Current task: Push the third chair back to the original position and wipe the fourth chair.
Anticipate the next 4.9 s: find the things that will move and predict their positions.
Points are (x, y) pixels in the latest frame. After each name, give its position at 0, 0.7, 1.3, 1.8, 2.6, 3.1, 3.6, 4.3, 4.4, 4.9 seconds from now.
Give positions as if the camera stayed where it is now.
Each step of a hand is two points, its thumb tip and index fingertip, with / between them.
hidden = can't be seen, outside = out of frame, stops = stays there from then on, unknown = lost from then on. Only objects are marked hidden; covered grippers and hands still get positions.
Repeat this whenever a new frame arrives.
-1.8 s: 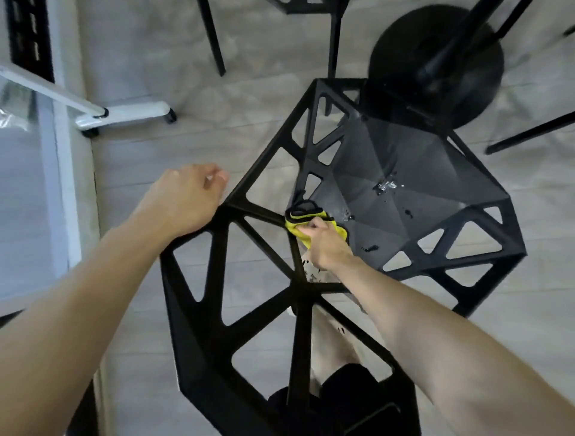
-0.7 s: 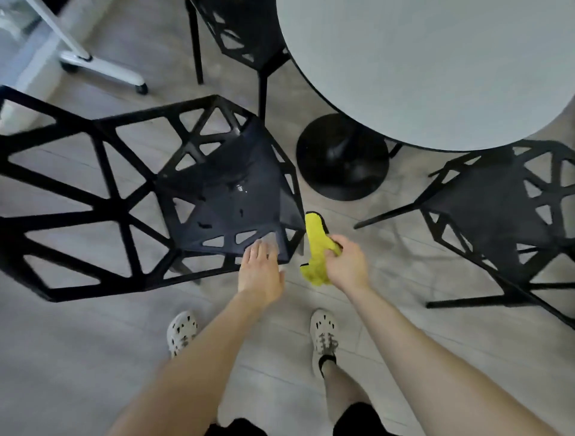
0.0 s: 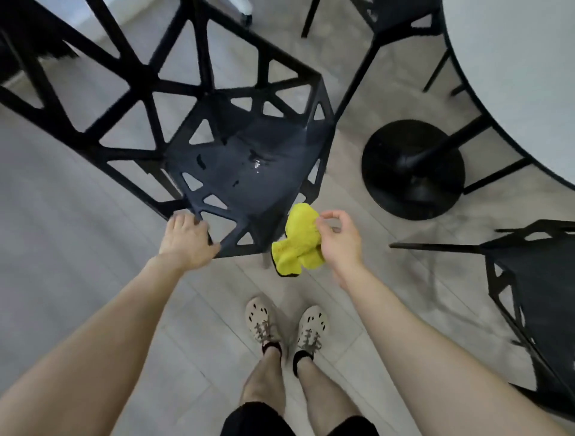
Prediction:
yellow cleaning cloth: (299, 241) (289, 229) (292, 169) (268, 174) (254, 166) (244, 160) (233, 122) (249, 194) (259, 180) (255, 176)
black geometric lattice chair: (211, 144) (200, 137) stops
left hand: (220, 242)/(208, 227) (264, 218)/(264, 217) (245, 219)/(223, 215) (214, 213)/(191, 212) (206, 204)/(186, 204) (202, 201)/(187, 205) (202, 202)/(186, 205) (196, 206)/(187, 207) (197, 206)/(187, 206) (203, 205)/(189, 204)
right hand: (319, 219)/(320, 218) (331, 214)/(329, 213) (279, 174)/(291, 153) (241, 182)/(252, 167) (229, 183)/(236, 148) (223, 181)/(224, 142) (220, 139)/(211, 110) (240, 209)/(225, 184) (249, 189)/(236, 169) (242, 184)/(233, 170)

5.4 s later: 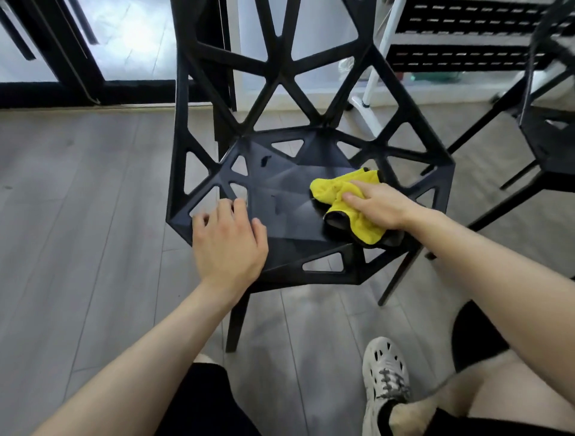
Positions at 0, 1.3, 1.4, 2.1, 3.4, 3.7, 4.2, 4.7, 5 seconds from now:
yellow cleaning cloth: (352, 205) (348, 187) (340, 183) (342, 179) (298, 223) (327, 164) (286, 185) (263, 154) (271, 170)
left hand: (253, 218)/(237, 210) (255, 218)/(239, 210) (255, 218)/(239, 211) (255, 218)/(238, 213) (244, 220)/(236, 208) stops
right hand: (343, 193)/(344, 186) (320, 197)/(334, 169) (308, 194)/(326, 168) (313, 191)/(326, 165) (282, 233)/(275, 204) (305, 171)/(310, 152) (277, 199)/(261, 180) (240, 165)/(246, 139) (253, 181)/(252, 159)

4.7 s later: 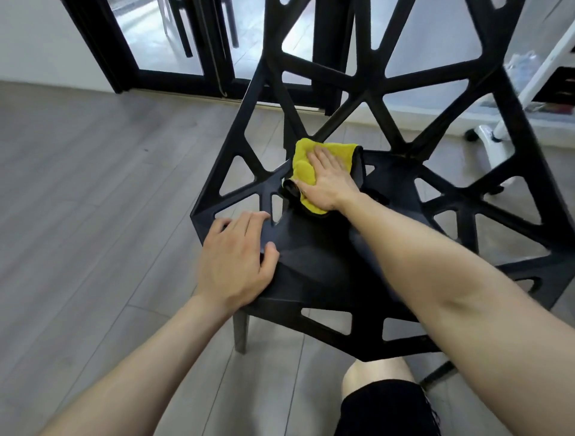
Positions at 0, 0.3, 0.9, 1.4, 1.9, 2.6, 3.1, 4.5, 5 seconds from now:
yellow cleaning cloth: (323, 173) (325, 191) (323, 170) (319, 155) (321, 149) (319, 181) (323, 218) (295, 168) (294, 169)
left hand: (267, 239)/(262, 218) (264, 237)/(262, 220) (267, 239)/(264, 219) (268, 241)/(264, 220) (266, 238)/(264, 218) (265, 234)/(263, 221) (258, 226)/(262, 215) (204, 180)/(218, 196) (204, 180)/(216, 201)
right hand: (294, 179)/(312, 153) (300, 198)/(310, 175) (301, 172)/(314, 152) (316, 147)/(313, 136) (318, 165)/(309, 144) (298, 183)/(302, 171) (310, 229)/(304, 208) (293, 172)/(298, 161) (292, 172)/(296, 161)

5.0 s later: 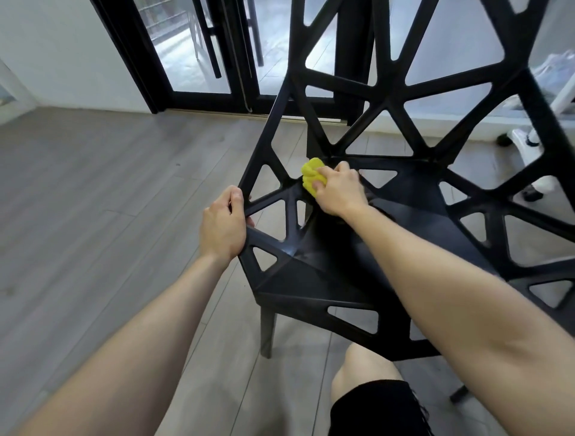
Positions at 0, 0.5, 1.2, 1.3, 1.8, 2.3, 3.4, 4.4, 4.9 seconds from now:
yellow cleaning cloth: (317, 177) (307, 203) (338, 172) (319, 187) (320, 188) (377, 191) (368, 174) (426, 171) (325, 216)
right hand: (316, 180)/(320, 170) (302, 189)/(301, 179) (346, 186)/(340, 171) (326, 198)/(319, 181) (321, 207)/(318, 189) (377, 204)/(392, 179) (372, 190)/(371, 178) (421, 191)/(418, 178) (333, 234)/(328, 216)

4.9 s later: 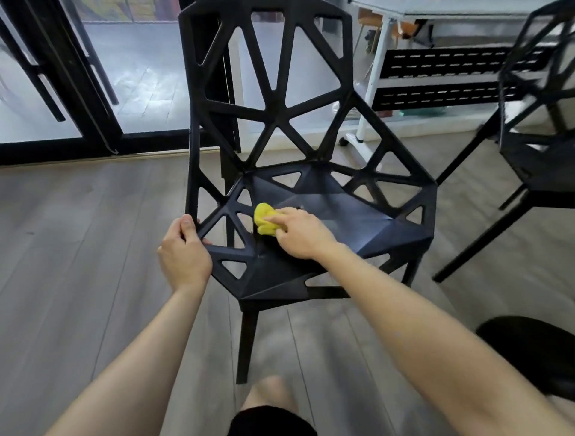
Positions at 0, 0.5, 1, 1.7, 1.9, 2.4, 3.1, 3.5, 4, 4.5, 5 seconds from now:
yellow cleaning cloth: (269, 219) (253, 233) (308, 229) (241, 253) (312, 244) (267, 244) (271, 260) (309, 257) (381, 235) (412, 233) (415, 208)
left hand: (180, 215)/(198, 232) (181, 216)/(199, 232) (182, 217)/(199, 230) (182, 215)/(207, 215) (185, 217)/(207, 225) (216, 269)/(240, 273) (216, 268)/(236, 272) (215, 268)/(234, 281) (218, 273)/(214, 276) (327, 306)/(329, 285) (319, 308)/(325, 286)
right hand: (281, 230)/(269, 219) (250, 255)/(241, 243) (311, 240)/(306, 229) (237, 288)/(228, 249) (315, 260)/(318, 232) (276, 252)/(274, 240) (260, 286)/(261, 251) (291, 282)/(297, 253) (367, 250)/(377, 226) (407, 240)/(415, 218) (415, 224)/(416, 202)

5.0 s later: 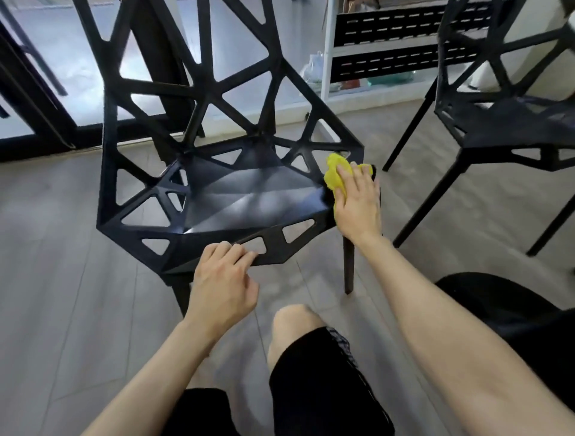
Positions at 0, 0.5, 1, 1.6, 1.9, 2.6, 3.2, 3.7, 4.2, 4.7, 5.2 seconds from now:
yellow cleaning cloth: (342, 174) (198, 208) (150, 183) (163, 180) (135, 201) (114, 207) (137, 234) (134, 242) (165, 200) (129, 136) (195, 179)
left hand: (245, 279)/(252, 257) (103, 243)/(110, 233) (90, 241)/(108, 231) (91, 246)/(107, 231) (82, 264)/(97, 214) (75, 265)/(99, 213) (67, 253)/(99, 215) (70, 247)/(96, 214) (78, 223)/(90, 229) (76, 223)/(93, 230) (85, 181)/(100, 178)
right hand: (342, 189)/(344, 168) (204, 222)/(191, 202) (160, 189)/(145, 168) (182, 180)/(154, 170) (162, 207)/(123, 202) (134, 211)/(101, 210) (154, 246)/(124, 242) (150, 248)/(128, 250) (180, 210)/(156, 204) (146, 154)/(124, 132) (214, 197)/(192, 190)

